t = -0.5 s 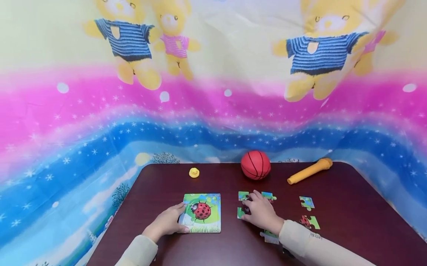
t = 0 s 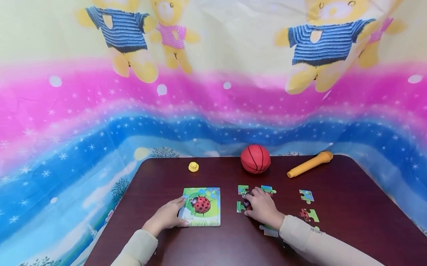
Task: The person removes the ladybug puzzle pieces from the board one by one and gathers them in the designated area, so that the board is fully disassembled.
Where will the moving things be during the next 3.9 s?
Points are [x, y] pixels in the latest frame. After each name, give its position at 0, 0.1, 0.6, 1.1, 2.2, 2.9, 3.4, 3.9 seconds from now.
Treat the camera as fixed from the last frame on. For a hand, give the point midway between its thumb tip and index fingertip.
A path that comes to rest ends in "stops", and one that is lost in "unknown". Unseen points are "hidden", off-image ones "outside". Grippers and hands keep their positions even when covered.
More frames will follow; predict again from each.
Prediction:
green and white jigsaw piece: [189, 220] [189, 220] [189, 220] [189, 220] [188, 214] [188, 212] [194, 206] [223, 206]
right hand: [247, 208] [247, 209] [248, 210] [235, 207] [195, 215] [195, 215] [203, 209] [229, 210]

